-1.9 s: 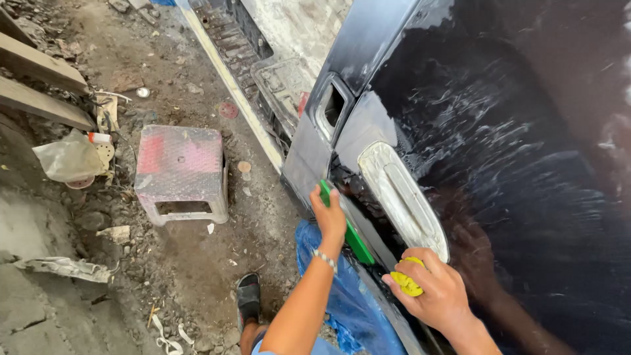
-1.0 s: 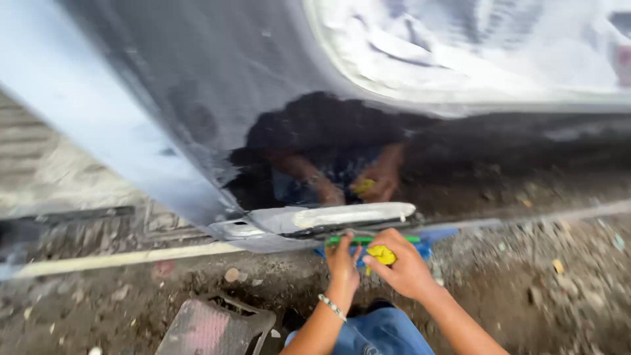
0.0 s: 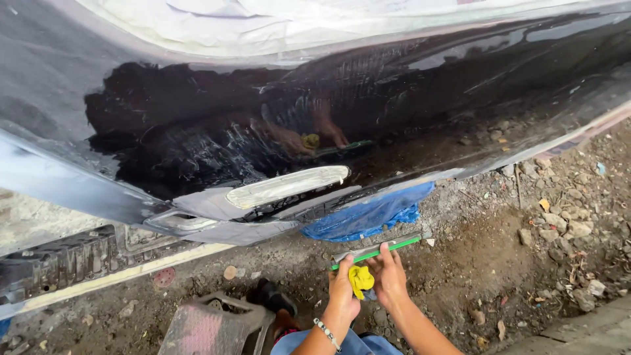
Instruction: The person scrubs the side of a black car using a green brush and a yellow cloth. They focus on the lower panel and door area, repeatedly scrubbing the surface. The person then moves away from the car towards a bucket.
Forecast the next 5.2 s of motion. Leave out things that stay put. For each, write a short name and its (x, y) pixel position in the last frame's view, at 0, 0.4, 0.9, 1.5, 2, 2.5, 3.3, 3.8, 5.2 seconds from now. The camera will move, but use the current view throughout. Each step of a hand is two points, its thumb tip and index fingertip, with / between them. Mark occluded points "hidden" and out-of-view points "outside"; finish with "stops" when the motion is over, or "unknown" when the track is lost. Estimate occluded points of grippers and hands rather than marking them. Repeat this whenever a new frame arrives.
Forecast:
green sanding block: (377, 252) (390, 257) (326, 254) (314, 251) (313, 206) (332, 192) (310, 198) (337, 188) (335, 195)
yellow cloth: (361, 280) (342, 289) (288, 271) (271, 272) (285, 228) (293, 215) (303, 206) (308, 205) (297, 211)
left hand: (349, 257)/(346, 258) (349, 260)/(337, 255) (321, 238)/(337, 233) (307, 248)/(321, 232) (279, 228)/(306, 207) (287, 203)/(301, 195) (300, 213)/(314, 208) (306, 209)/(320, 194) (296, 216)/(311, 201)
right hand: (386, 246)/(387, 245) (394, 246)/(422, 238) (320, 253)/(348, 239) (324, 234)/(336, 235) (322, 197)/(341, 197) (347, 180)/(361, 180) (353, 175)/(365, 177) (355, 179)/(369, 180) (353, 184)/(367, 186)

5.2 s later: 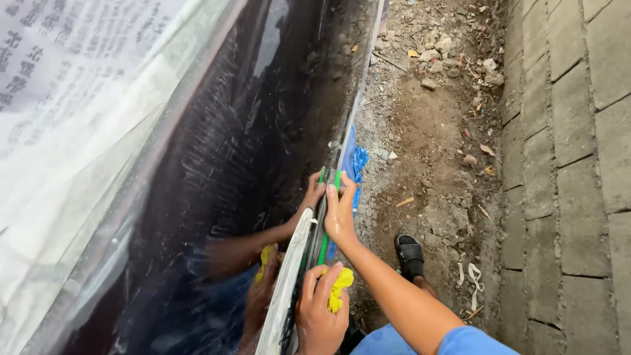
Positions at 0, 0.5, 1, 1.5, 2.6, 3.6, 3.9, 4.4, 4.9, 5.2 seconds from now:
green sanding block: (328, 219) (321, 241) (327, 229) (334, 228) (334, 228) (322, 270) (321, 283) stops
yellow cloth: (340, 287) (339, 284) (349, 293) (342, 338) (339, 335) (338, 334) (338, 339) outside outside outside
left hand: (343, 290)/(338, 264) (343, 289)/(341, 261) (348, 301)/(353, 273) (342, 344)/(344, 312) (336, 337)/(344, 311) (341, 336)/(342, 312) (341, 342)/(341, 318) outside/(352, 335) outside outside
right hand: (329, 193)/(337, 179) (318, 230)/(330, 211) (325, 209)/(334, 190) (334, 203)/(342, 186) (330, 214)/(343, 189) (314, 270)/(325, 243) (315, 275)/(327, 247) (312, 293)/(324, 265) (316, 272)/(329, 244) (314, 276)/(326, 252)

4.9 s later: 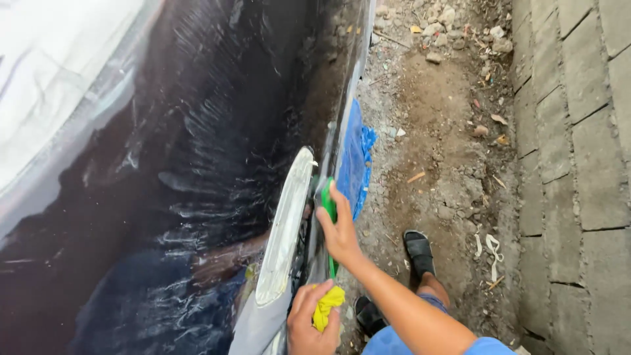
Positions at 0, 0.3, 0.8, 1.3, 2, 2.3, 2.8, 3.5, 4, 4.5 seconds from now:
green sanding block: (329, 227) (327, 230) (323, 229) (322, 271) (322, 261) (319, 271) (322, 254) (323, 224) (320, 244) (326, 228)
yellow cloth: (328, 305) (334, 305) (325, 308) (333, 314) (326, 307) (326, 308) (326, 301) (328, 284) (328, 269) (331, 257)
left hand: (331, 308)/(329, 283) (338, 308)/(336, 282) (330, 311)/(328, 286) (336, 316)/(335, 294) (332, 310)/(326, 290) (331, 310)/(327, 287) (331, 305)/(328, 281) (335, 286)/(330, 264) (331, 272)/(327, 249) (336, 261)/(330, 239)
right hand: (319, 215)/(331, 189) (318, 221)/(328, 197) (316, 228)/(328, 202) (313, 263)/(324, 239) (317, 258)/(327, 237) (315, 273)/(325, 249) (316, 260)/(328, 239) (317, 224)/(329, 200) (316, 209)/(329, 186) (316, 229)/(330, 208)

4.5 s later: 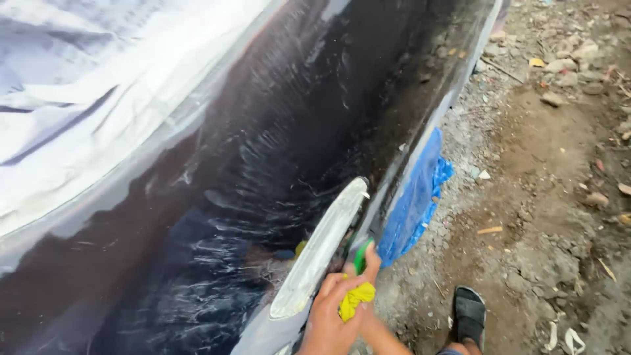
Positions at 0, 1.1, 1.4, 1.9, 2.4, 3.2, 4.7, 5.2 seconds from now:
green sanding block: (360, 261) (356, 256) (380, 225) (353, 260) (356, 261) (365, 254) (346, 291) (341, 308)
yellow cloth: (356, 299) (356, 298) (355, 306) (349, 321) (347, 323) (347, 338) (341, 346) (341, 348)
left hand: (360, 305)/(360, 280) (358, 303)/(361, 277) (359, 311)/(360, 284) (351, 323)/(354, 296) (347, 328)/(352, 300) (349, 342)/(354, 315) (346, 352)/(350, 325) (345, 354)/(350, 327)
right hand: (350, 259)/(370, 241) (348, 257)/(371, 237) (378, 204)/(402, 185) (344, 260)/(366, 239) (346, 267)/(365, 245) (355, 264)/(371, 238) (334, 296)/(361, 263) (332, 313)/(353, 279)

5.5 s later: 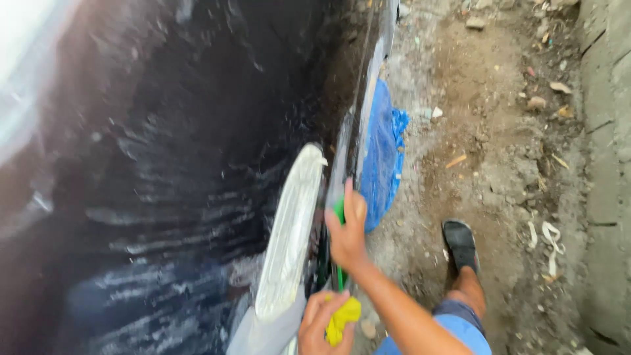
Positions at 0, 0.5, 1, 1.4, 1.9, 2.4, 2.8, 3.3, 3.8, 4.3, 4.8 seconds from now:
green sanding block: (339, 245) (336, 245) (334, 262) (330, 244) (333, 251) (329, 266) (333, 247) (336, 233) (322, 253) (334, 215) (342, 192)
yellow cloth: (342, 319) (339, 314) (339, 320) (339, 315) (341, 322) (342, 325) (339, 318) (334, 306) (339, 305) (336, 286) (336, 282)
left hand: (346, 322)/(344, 296) (345, 320)/(342, 291) (342, 324)/(342, 299) (344, 318)/(343, 292) (345, 328)/(344, 297) (346, 329)/(345, 302) (341, 324)/(340, 295) (341, 312)/(337, 283) (341, 308)/(340, 282) (342, 291)/(338, 263) (341, 282)/(337, 258)
right hand: (330, 214)/(350, 182) (329, 236)/(343, 204) (328, 256)/(341, 230) (324, 236)/(340, 209) (325, 245)/(342, 216) (321, 264)/(335, 239) (327, 241)/(340, 212) (331, 209)/(349, 182) (316, 248)/(332, 222) (329, 172)/(346, 146) (340, 145)/(360, 125)

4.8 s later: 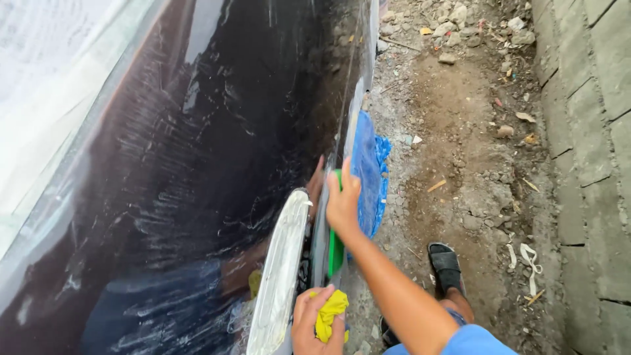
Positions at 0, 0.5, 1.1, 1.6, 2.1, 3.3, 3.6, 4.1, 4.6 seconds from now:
green sanding block: (334, 223) (326, 239) (332, 231) (333, 234) (343, 211) (328, 253) (334, 245) (326, 283) (335, 269)
yellow cloth: (331, 313) (328, 304) (335, 303) (340, 301) (336, 306) (336, 323) (344, 334) (344, 347) outside
left hand: (337, 313)/(332, 289) (334, 303)/(328, 285) (340, 302)/(335, 279) (344, 304)/(342, 280) (341, 308)/(337, 284) (339, 328)/(337, 304) (346, 339)/(345, 311) (347, 350)/(343, 324) outside/(336, 334)
right hand: (331, 179)/(349, 159) (321, 206)/(337, 181) (330, 192)/(347, 171) (327, 200)/(342, 177) (336, 174)/(353, 153) (326, 242)/(341, 216) (331, 209)/(347, 184) (321, 276)/(333, 251) (331, 236)/(343, 213)

